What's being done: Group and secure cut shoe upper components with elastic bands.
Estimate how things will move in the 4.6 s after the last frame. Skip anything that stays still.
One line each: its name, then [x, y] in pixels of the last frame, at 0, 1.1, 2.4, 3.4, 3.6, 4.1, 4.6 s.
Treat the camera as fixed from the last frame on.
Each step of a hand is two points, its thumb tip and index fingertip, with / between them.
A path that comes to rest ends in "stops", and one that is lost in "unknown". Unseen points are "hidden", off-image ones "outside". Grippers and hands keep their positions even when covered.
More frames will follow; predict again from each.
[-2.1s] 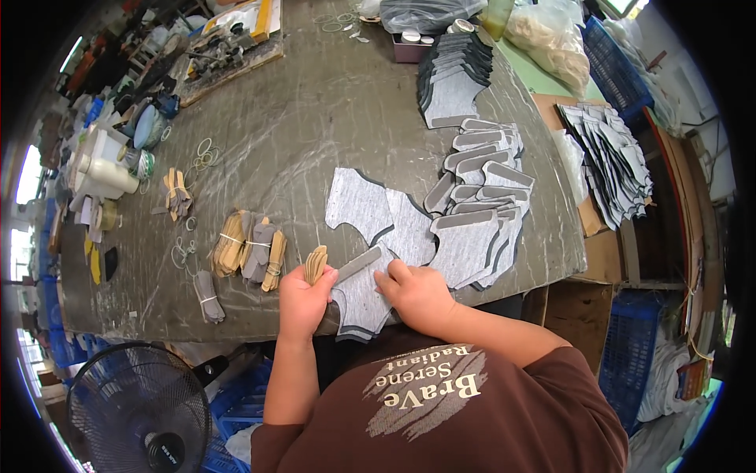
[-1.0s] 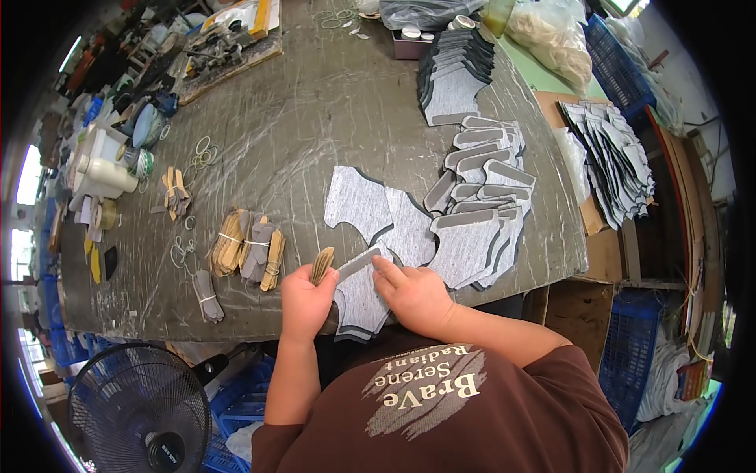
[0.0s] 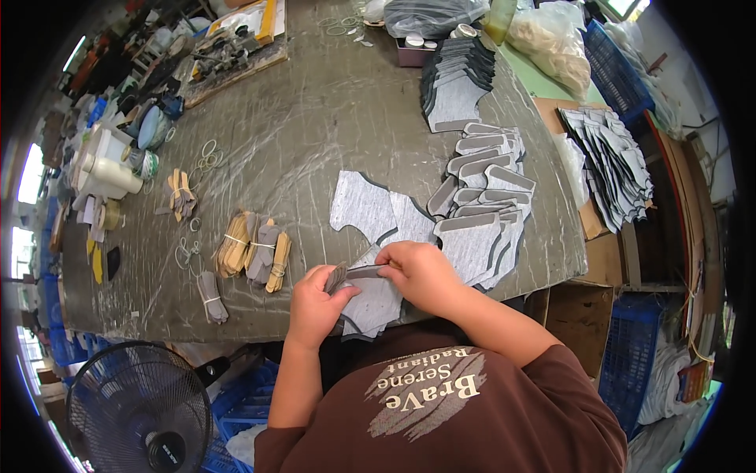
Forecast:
bunch of tan-backed grey strips: [337, 278] [358, 296] [333, 298] [350, 343] [317, 331] [311, 277] [298, 276]
light grey shoe upper piece: [372, 302] [464, 249] stops
dark grey adhesive strip: [365, 272] [468, 223] stops
dark grey adhesive strip: hidden hidden [371, 317] [367, 310] [348, 293] [350, 273] [345, 269]
tan peeled backing papers: hidden [398, 289] hidden [398, 303] [415, 284] hidden hidden
left hand: [354, 290]/[342, 276] [365, 301]/[368, 282] [352, 308]/[352, 298] [356, 326]/[353, 321] [326, 313]/[321, 307] [329, 285]/[327, 286] [317, 281]/[318, 281]
right hand: [384, 273]/[386, 263] [379, 299]/[377, 298] [376, 306]/[381, 311] [392, 279]/[391, 283] [409, 257]/[413, 256] [386, 290]/[373, 275] [384, 293]/[381, 284]

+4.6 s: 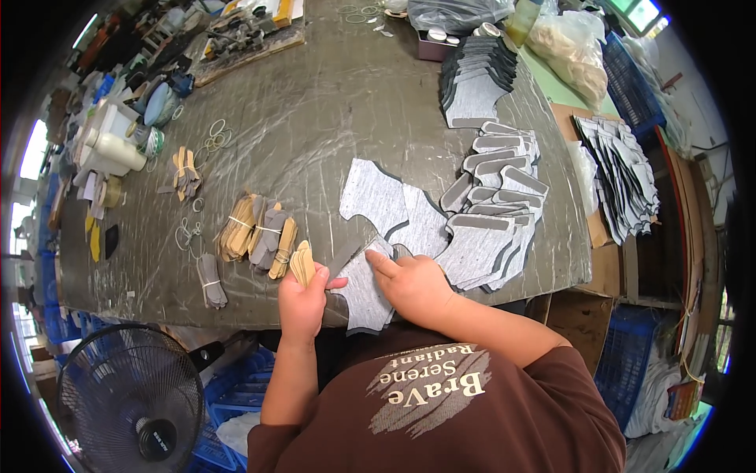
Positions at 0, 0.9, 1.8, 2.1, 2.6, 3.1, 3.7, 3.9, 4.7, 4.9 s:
right hand: [389, 286]/[386, 277] [392, 286]/[390, 276] [394, 288]/[391, 279] [396, 289]/[393, 278] [403, 292]/[393, 275] [399, 295]/[393, 280] [400, 290]/[391, 273] [394, 271]/[388, 259] [409, 244]/[416, 239] [404, 286]/[406, 279]

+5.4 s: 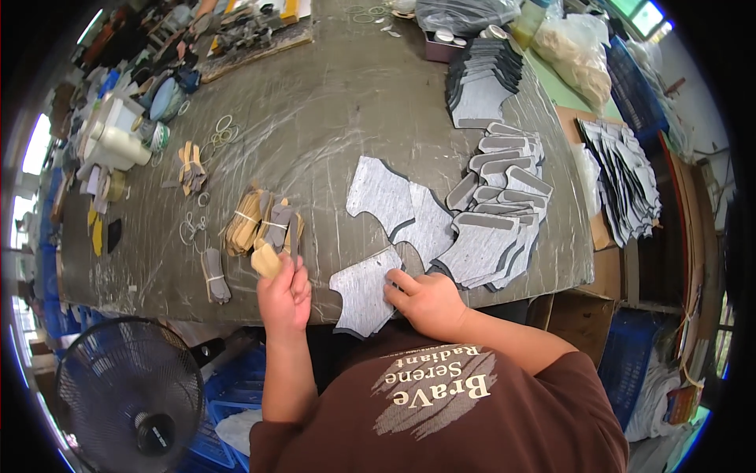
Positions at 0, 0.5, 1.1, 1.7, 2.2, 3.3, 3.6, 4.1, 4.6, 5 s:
bunch of tan-backed grey strips: [267, 261] [318, 264] [321, 263] [317, 269] [333, 285] [307, 260] [317, 258] [342, 270] [343, 271] [332, 285]
light grey shoe upper piece: [365, 292] [364, 296] [364, 296] [364, 296] [367, 304] [471, 251] stops
light grey shoe upper piece: hidden hidden hidden hidden hidden [348, 283] [357, 291] [361, 300] stops
dark grey adhesive strip: [293, 235] [359, 272] [360, 271] [356, 271] [359, 276] [477, 221] [484, 224] stops
tan peeled backing papers: hidden hidden hidden hidden hidden hidden [394, 266] [380, 268] [379, 272] [375, 272]
left hand: [292, 259]/[293, 259] [334, 277]/[334, 279] [335, 276]/[333, 278] [330, 273]/[320, 269] [346, 288]/[336, 282] [317, 265]/[326, 259] [333, 263]/[338, 258] [347, 277]/[354, 260] [347, 280]/[360, 266] [336, 273]/[340, 264]
right hand: [403, 307]/[395, 296] [399, 308]/[396, 299] [398, 306]/[395, 299] [398, 304]/[396, 300] [377, 284]/[377, 271] [486, 229]/[490, 211] [383, 273]/[380, 266] [360, 277]/[362, 278] [361, 280]/[359, 280] [372, 276]/[367, 280]

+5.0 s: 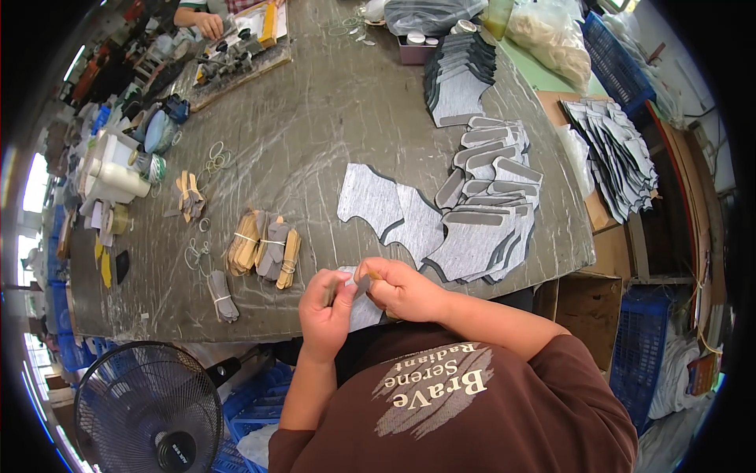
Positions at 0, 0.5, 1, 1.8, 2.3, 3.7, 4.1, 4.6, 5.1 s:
bunch of tan-backed grey strips: [333, 293] [342, 326] [305, 270] [325, 261] [330, 268] [372, 244] [378, 268] [371, 325] [366, 276]
light grey shoe upper piece: [364, 309] [364, 309] [364, 309] [364, 309] [361, 299] [461, 244] stops
light grey shoe upper piece: [370, 199] [370, 199] [370, 199] [370, 199] [370, 199] [361, 211] [361, 214] [375, 273] [372, 255]
light grey shoe upper piece: [418, 223] [418, 223] [418, 223] [418, 223] [418, 223] [396, 259] [401, 251] [402, 237] [402, 237]
dark grey adhesive strip: [361, 287] [358, 290] [358, 277] [366, 274] [368, 272] [466, 219] stops
tan peeled backing papers: [373, 277] [390, 297] hidden hidden hidden hidden hidden hidden [403, 279]
left hand: [336, 281]/[338, 272] [350, 302]/[347, 297] [327, 281]/[323, 279] [340, 274]/[337, 275] [342, 271]/[336, 265] [362, 261]/[361, 242] [359, 272]/[360, 254] [354, 329]/[363, 312] [363, 291]/[371, 272]
right hand: [371, 281]/[367, 284] [378, 276]/[377, 284] [400, 305]/[392, 292] [399, 305]/[389, 290] [398, 299]/[391, 282] [409, 309]/[389, 295] [404, 313]/[384, 299] [410, 300]/[407, 291] [380, 287]/[376, 284]

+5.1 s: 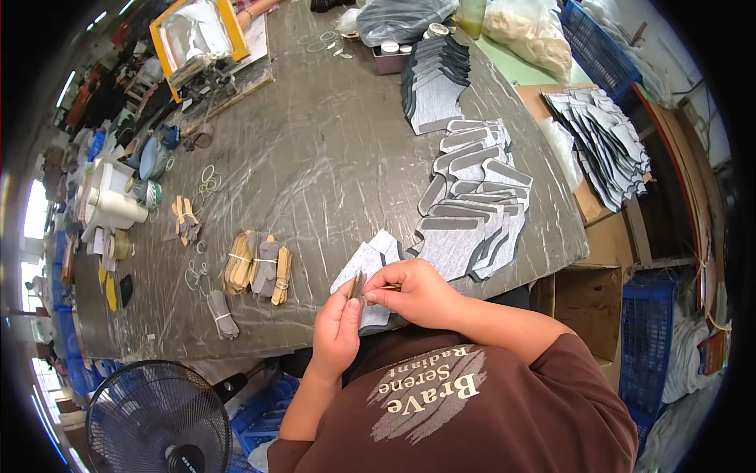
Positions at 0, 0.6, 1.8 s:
bunch of tan-backed grey strips: [356, 287] [356, 290] [363, 320]
tan peeled backing papers: [391, 287] [387, 288] [397, 328]
left hand: [354, 302]/[361, 283] [357, 302]/[369, 288] [363, 315]/[367, 300]
right hand: [369, 297]/[366, 294] [367, 298]/[365, 299] [376, 305]/[373, 312]

